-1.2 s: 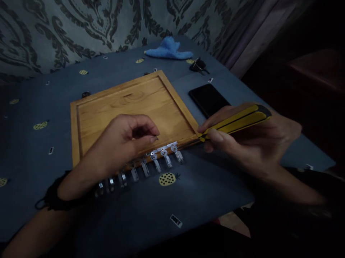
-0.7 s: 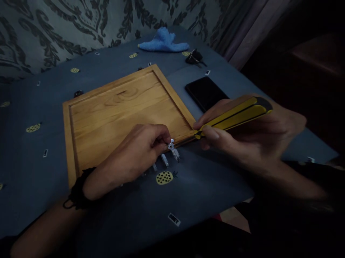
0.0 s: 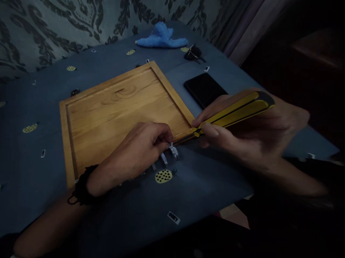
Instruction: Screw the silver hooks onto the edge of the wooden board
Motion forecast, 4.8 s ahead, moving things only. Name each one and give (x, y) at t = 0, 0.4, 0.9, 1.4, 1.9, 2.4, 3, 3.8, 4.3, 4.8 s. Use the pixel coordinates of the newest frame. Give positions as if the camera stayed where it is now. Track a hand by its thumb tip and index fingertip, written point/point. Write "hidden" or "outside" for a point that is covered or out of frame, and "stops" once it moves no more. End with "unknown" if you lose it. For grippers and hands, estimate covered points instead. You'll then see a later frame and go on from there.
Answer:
yellow and black screwdriver: (226, 116) (227, 116) (226, 116) (224, 118) (224, 117) (225, 117) (226, 121) (215, 119) (205, 127) (196, 119)
left hand: (167, 143)/(172, 146) (167, 144)/(173, 148) (167, 143)/(169, 141) (178, 162)/(170, 129) (175, 158)/(169, 127) (174, 159)/(169, 133) stops
right hand: (192, 124)/(207, 126) (194, 124)/(207, 127) (189, 130)/(207, 128) (188, 130)/(204, 132) (189, 128)/(201, 134) (195, 121)/(200, 126) (200, 120)/(195, 124) (183, 125)/(188, 130) (175, 140)/(183, 138) (190, 129)/(174, 114)

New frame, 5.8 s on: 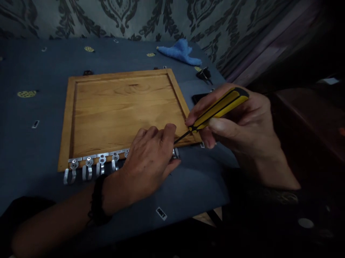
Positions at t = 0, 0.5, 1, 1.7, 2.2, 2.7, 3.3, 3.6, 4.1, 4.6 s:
yellow and black screwdriver: (212, 114) (219, 116) (224, 106) (216, 113) (210, 111) (212, 114) (222, 103) (217, 107) (214, 112) (210, 111)
right hand: (203, 122)/(198, 107) (209, 128)/(207, 117) (219, 100)/(209, 98) (210, 113)/(208, 111) (202, 114)/(196, 106) (205, 121)/(198, 110) (212, 102)/(211, 104) (206, 107)/(204, 106) (200, 119)/(200, 112) (192, 122)/(193, 117)

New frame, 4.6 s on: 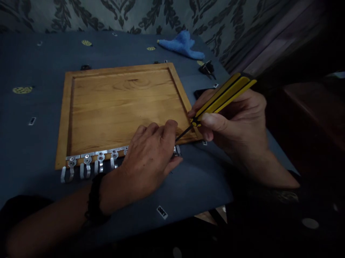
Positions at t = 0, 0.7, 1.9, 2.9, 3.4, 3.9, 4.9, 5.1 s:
yellow and black screwdriver: (216, 103) (214, 117) (225, 115) (240, 103) (229, 109) (236, 129) (224, 122) (227, 122)
right hand: (196, 116)/(197, 111) (191, 131)/(192, 117) (193, 130)/(206, 122) (202, 114)/(208, 109) (191, 127)/(200, 115) (188, 147)/(208, 135) (202, 136)/(201, 117) (195, 138)/(205, 128)

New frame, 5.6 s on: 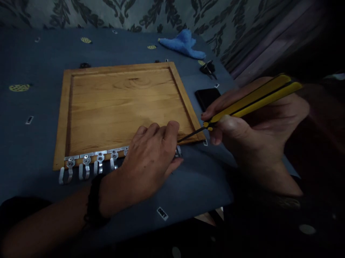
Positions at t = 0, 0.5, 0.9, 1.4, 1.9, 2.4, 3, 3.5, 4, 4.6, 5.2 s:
yellow and black screwdriver: (241, 106) (235, 111) (234, 123) (229, 119) (218, 113) (215, 106) (210, 101) (207, 100) (213, 104) (231, 110) (224, 115)
right hand: (214, 115)/(220, 108) (204, 125)/(210, 124) (199, 134)/(207, 142) (206, 133)/(205, 115) (199, 128)/(194, 105) (190, 122)/(198, 111) (191, 118)/(192, 111) (191, 116)/(191, 113) (197, 118)/(196, 114) (198, 122)/(207, 110) (203, 128)/(199, 108)

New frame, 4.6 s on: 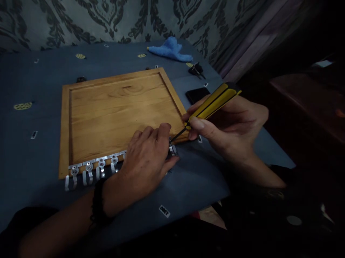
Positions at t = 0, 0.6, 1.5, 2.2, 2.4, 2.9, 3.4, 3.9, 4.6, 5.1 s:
yellow and black screwdriver: (206, 110) (201, 115) (197, 116) (194, 112) (220, 107) (203, 116) (199, 117) (196, 116) (213, 108) (202, 115)
right hand: (182, 123)/(188, 112) (187, 128)/(181, 111) (177, 135)/(183, 125) (172, 132)/(182, 121) (187, 122)/(193, 123) (176, 131)/(184, 124) (180, 136)/(178, 120) (173, 140)/(182, 131) (178, 129)/(194, 126) (175, 135)/(188, 134)

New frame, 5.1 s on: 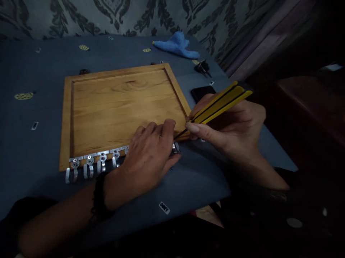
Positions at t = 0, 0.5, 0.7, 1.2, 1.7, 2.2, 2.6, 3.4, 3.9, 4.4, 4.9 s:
yellow and black screwdriver: (212, 110) (210, 108) (209, 108) (206, 107) (208, 107) (213, 106) (212, 103) (215, 104) (214, 100) (209, 101) (209, 100)
left hand: (173, 150)/(173, 131) (174, 151)/(173, 129) (174, 151)/(173, 129) (174, 152)/(173, 128) (177, 136)/(175, 114) (225, 111)/(217, 114) (222, 109)/(209, 114) (228, 108)/(236, 97) (226, 107)/(237, 95) (227, 107)/(228, 101) (219, 105)/(225, 100)
right hand: (182, 131)/(196, 130) (184, 129)/(187, 114) (184, 129)/(189, 125) (180, 134)/(184, 120) (183, 132)/(185, 122) (185, 139)/(187, 131) (175, 162)/(171, 135) (173, 155)/(170, 139) stops

